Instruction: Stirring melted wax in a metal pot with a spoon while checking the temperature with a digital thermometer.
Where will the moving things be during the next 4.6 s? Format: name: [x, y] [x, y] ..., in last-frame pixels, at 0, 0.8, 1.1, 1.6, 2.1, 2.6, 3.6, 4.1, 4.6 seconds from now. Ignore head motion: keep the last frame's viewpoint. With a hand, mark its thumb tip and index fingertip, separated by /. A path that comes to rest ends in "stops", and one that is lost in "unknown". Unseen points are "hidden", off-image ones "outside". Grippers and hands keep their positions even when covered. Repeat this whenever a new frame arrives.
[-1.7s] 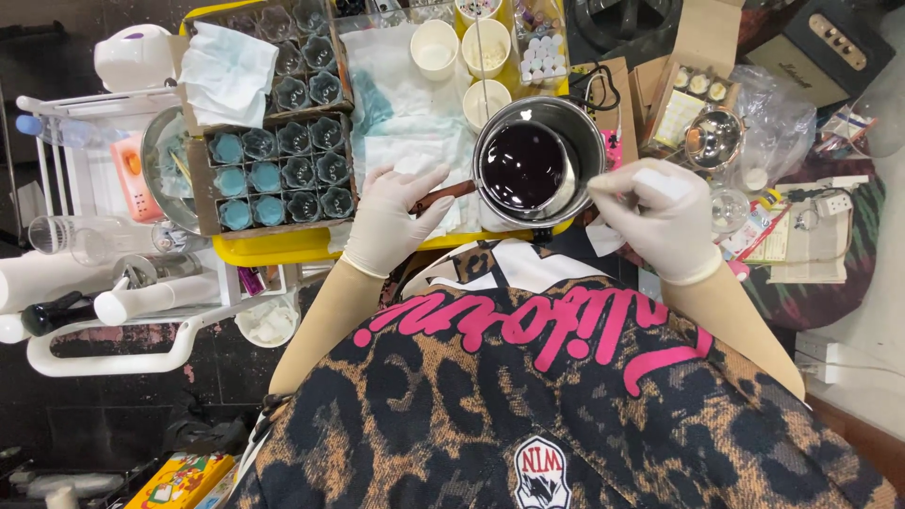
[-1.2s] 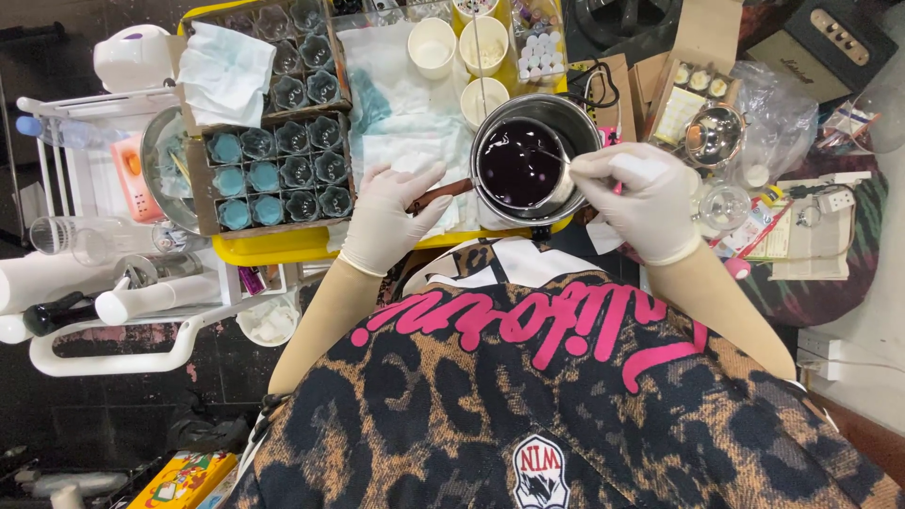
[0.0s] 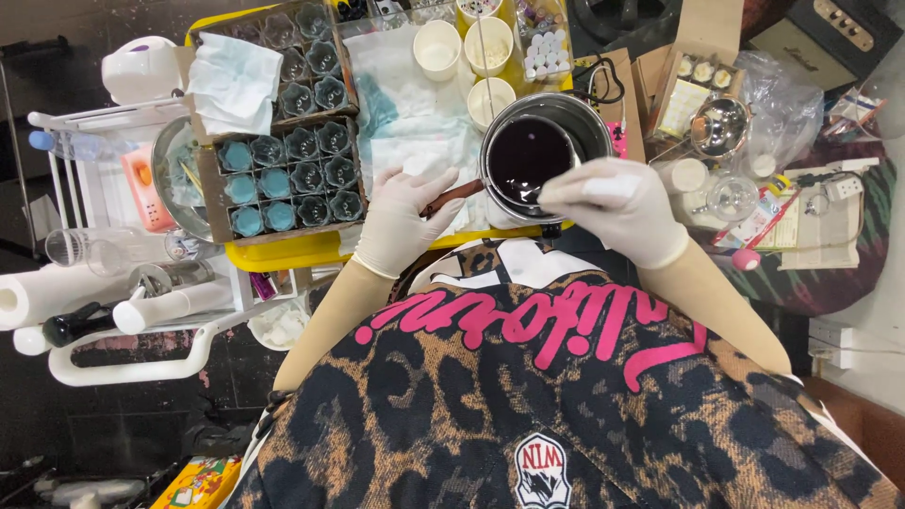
long metal spoon: [532, 189] [523, 170] [568, 153] [571, 146] [578, 167] [578, 148] [589, 150] [592, 151] [602, 140]
right hand: [552, 209]/[552, 199] [544, 191]/[542, 180] [586, 162]/[591, 153] [609, 152]/[617, 147] [602, 155]/[605, 150] [621, 151]/[631, 144] [654, 146]/[667, 141] [633, 142]/[640, 136] [662, 132]/[671, 128]

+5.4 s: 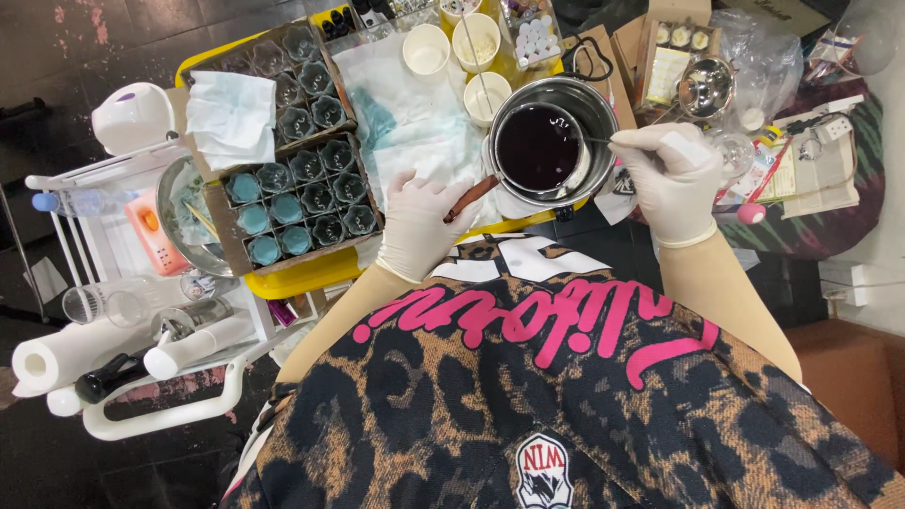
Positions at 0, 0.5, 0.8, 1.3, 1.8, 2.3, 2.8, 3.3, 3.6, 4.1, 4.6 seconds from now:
long metal spoon: [594, 140] [592, 139] [594, 128] [570, 159] [601, 148] [568, 143] [541, 175] [573, 177] [565, 152] [580, 160] [588, 137]
right hand: [615, 147]/[622, 139] [643, 120]/[649, 114] [627, 129]/[637, 123] [601, 150]/[605, 143] [621, 146]/[629, 139] [589, 160]/[592, 154] [568, 195]/[571, 183] [593, 177]/[599, 167] [599, 148]/[604, 142] [604, 152]/[611, 147] [637, 139]/[644, 133]

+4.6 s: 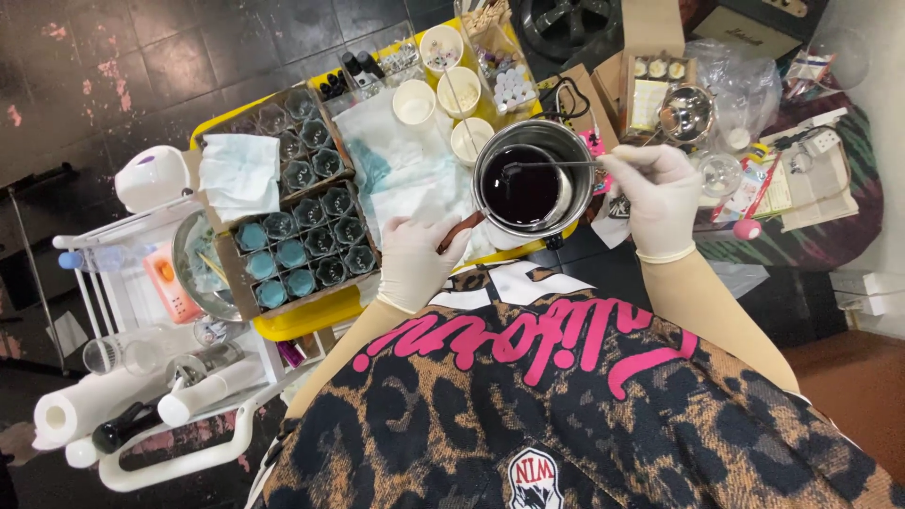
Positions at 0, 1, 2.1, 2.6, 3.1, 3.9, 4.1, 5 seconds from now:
long metal spoon: [566, 164] [576, 165] [567, 186] [563, 182] [558, 179] [573, 167] [573, 180] [565, 162]
right hand: [610, 162]/[616, 157] [599, 176]/[599, 167] [591, 179]/[593, 170] [614, 158]/[614, 153] [579, 182]/[582, 172] [593, 176]/[598, 168] [591, 180]/[595, 171] [588, 172]/[591, 164]

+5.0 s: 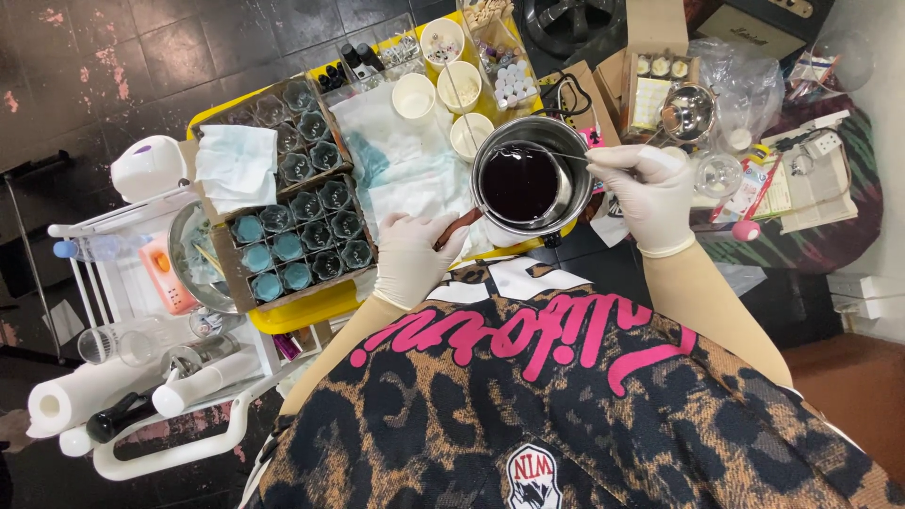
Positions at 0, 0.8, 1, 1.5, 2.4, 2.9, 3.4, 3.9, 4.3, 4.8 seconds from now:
long metal spoon: [568, 157] [560, 162] [565, 165] [547, 182] [557, 172] [561, 172] [551, 175] [566, 180] [554, 172] [556, 171]
right hand: [592, 167]/[596, 159] [588, 167]/[593, 162] [582, 178]/[585, 170] [583, 166]/[586, 160] [596, 159]/[598, 154] [578, 179]/[583, 176] [599, 154]/[600, 150] [584, 175]/[587, 168] [603, 152]/[604, 150] [577, 173]/[580, 163]

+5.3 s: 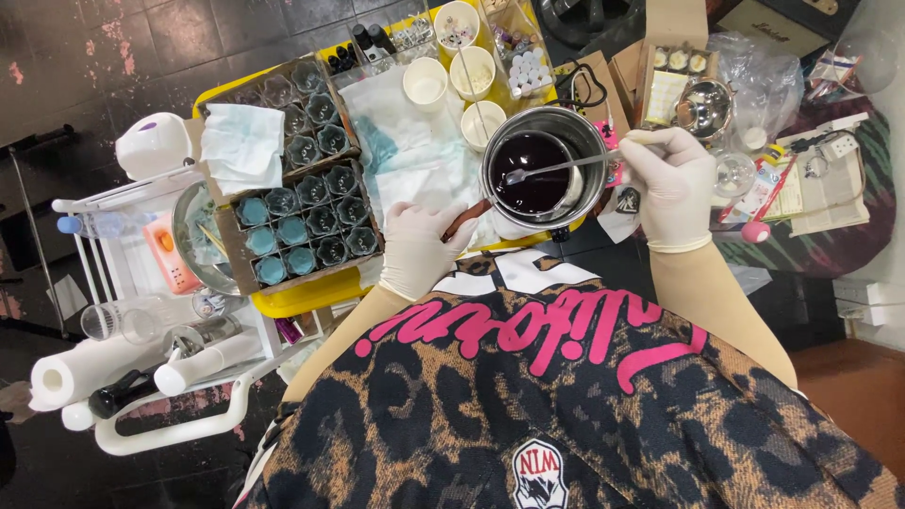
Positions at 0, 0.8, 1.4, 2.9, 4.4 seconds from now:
long metal spoon: [571, 164] [573, 185] [567, 163] [552, 193] [564, 172]
right hand: [628, 146]/[632, 139] [597, 172]/[600, 166] [582, 183]/[583, 174] [570, 187]/[570, 179] [613, 147]/[611, 140]

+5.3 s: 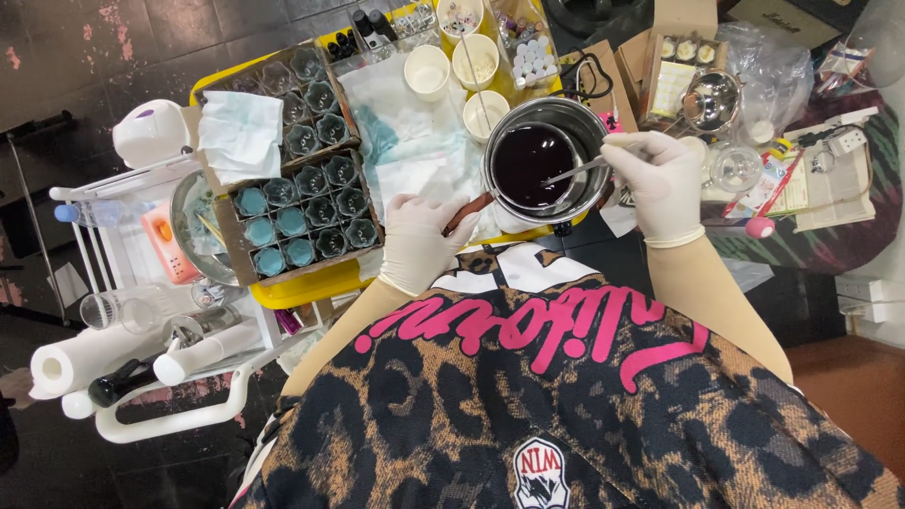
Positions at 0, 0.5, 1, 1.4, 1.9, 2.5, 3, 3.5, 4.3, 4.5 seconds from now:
long metal spoon: [577, 170] [589, 142] [580, 175] [582, 142] [580, 179] [579, 150] [537, 190] [579, 162] [577, 154] [583, 146]
right hand: [608, 151]/[608, 143] [612, 154]/[617, 141] [607, 161]/[606, 149] [628, 144]/[633, 134] [602, 171]/[602, 161] [597, 156]/[600, 149] [570, 204]/[559, 203] [599, 176]/[597, 170] [632, 144]/[635, 128] [615, 158]/[618, 147]

